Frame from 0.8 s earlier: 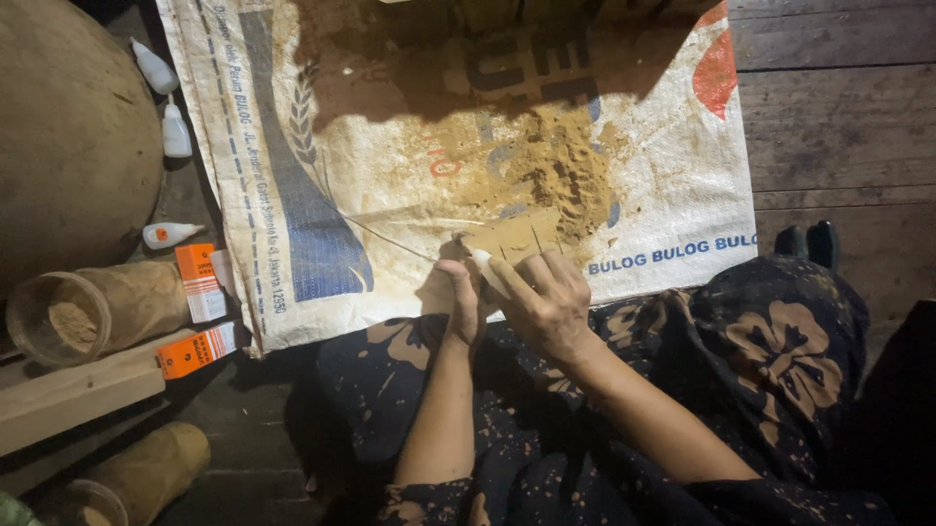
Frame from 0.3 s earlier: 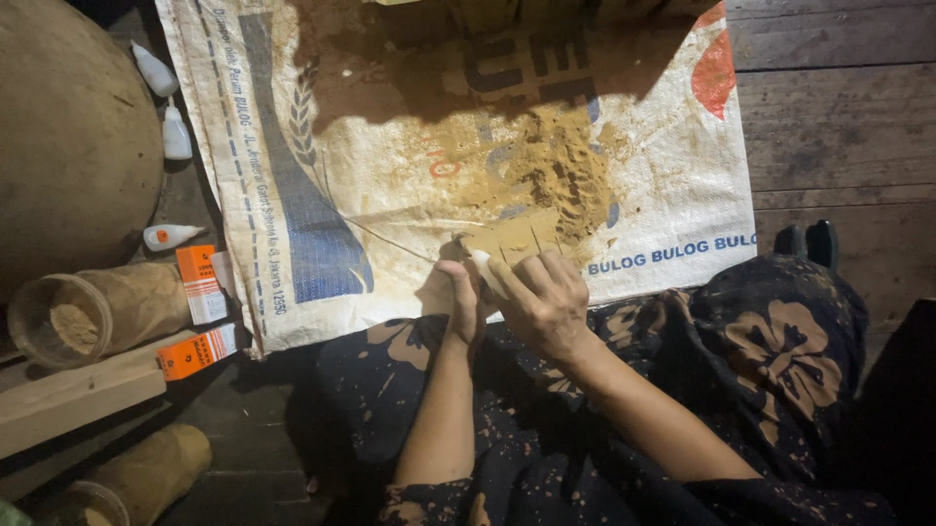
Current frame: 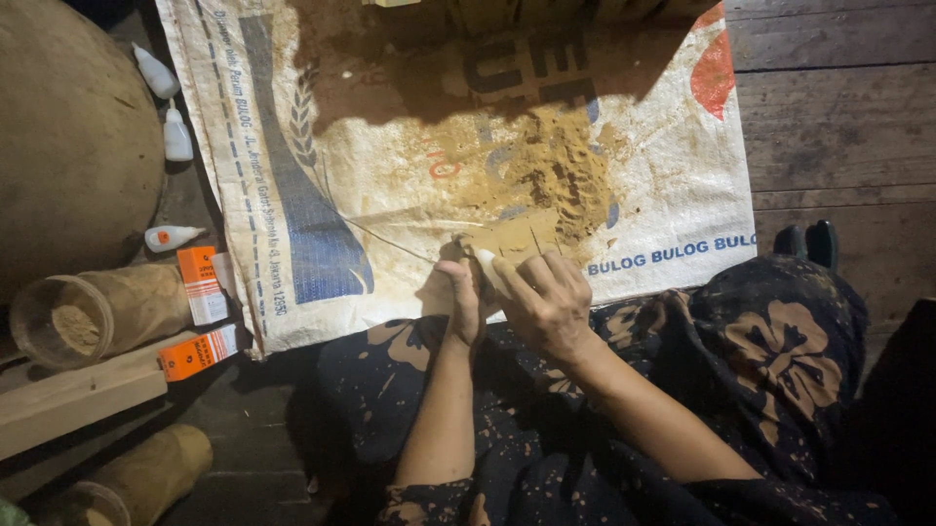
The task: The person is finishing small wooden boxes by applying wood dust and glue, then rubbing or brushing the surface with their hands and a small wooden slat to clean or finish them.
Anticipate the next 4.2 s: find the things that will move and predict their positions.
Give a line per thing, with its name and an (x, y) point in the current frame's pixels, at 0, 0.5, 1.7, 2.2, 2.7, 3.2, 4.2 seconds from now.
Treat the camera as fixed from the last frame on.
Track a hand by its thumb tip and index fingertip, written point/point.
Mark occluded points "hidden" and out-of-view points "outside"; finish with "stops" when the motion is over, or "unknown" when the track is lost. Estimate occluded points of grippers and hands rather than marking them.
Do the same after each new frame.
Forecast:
small wooden box: (509, 248) (507, 249) (500, 258) (498, 259) (503, 257) (503, 254) (383, 183)
small white glue bottle: (491, 269) (502, 265) (529, 253) (540, 250) (550, 247) (559, 243) (655, 185)
left hand: (450, 264)/(492, 228) (437, 263)/(469, 234) (434, 260)/(490, 218) (430, 271)/(482, 228) (431, 267)/(491, 222) (430, 271)/(478, 226) (363, 206)/(368, 187)
right hand: (500, 275)/(501, 271) (511, 270)/(510, 267) (540, 263)/(535, 255) (552, 256)/(548, 252) (563, 251)/(559, 251) (567, 248)/(568, 244) (646, 184)/(664, 167)

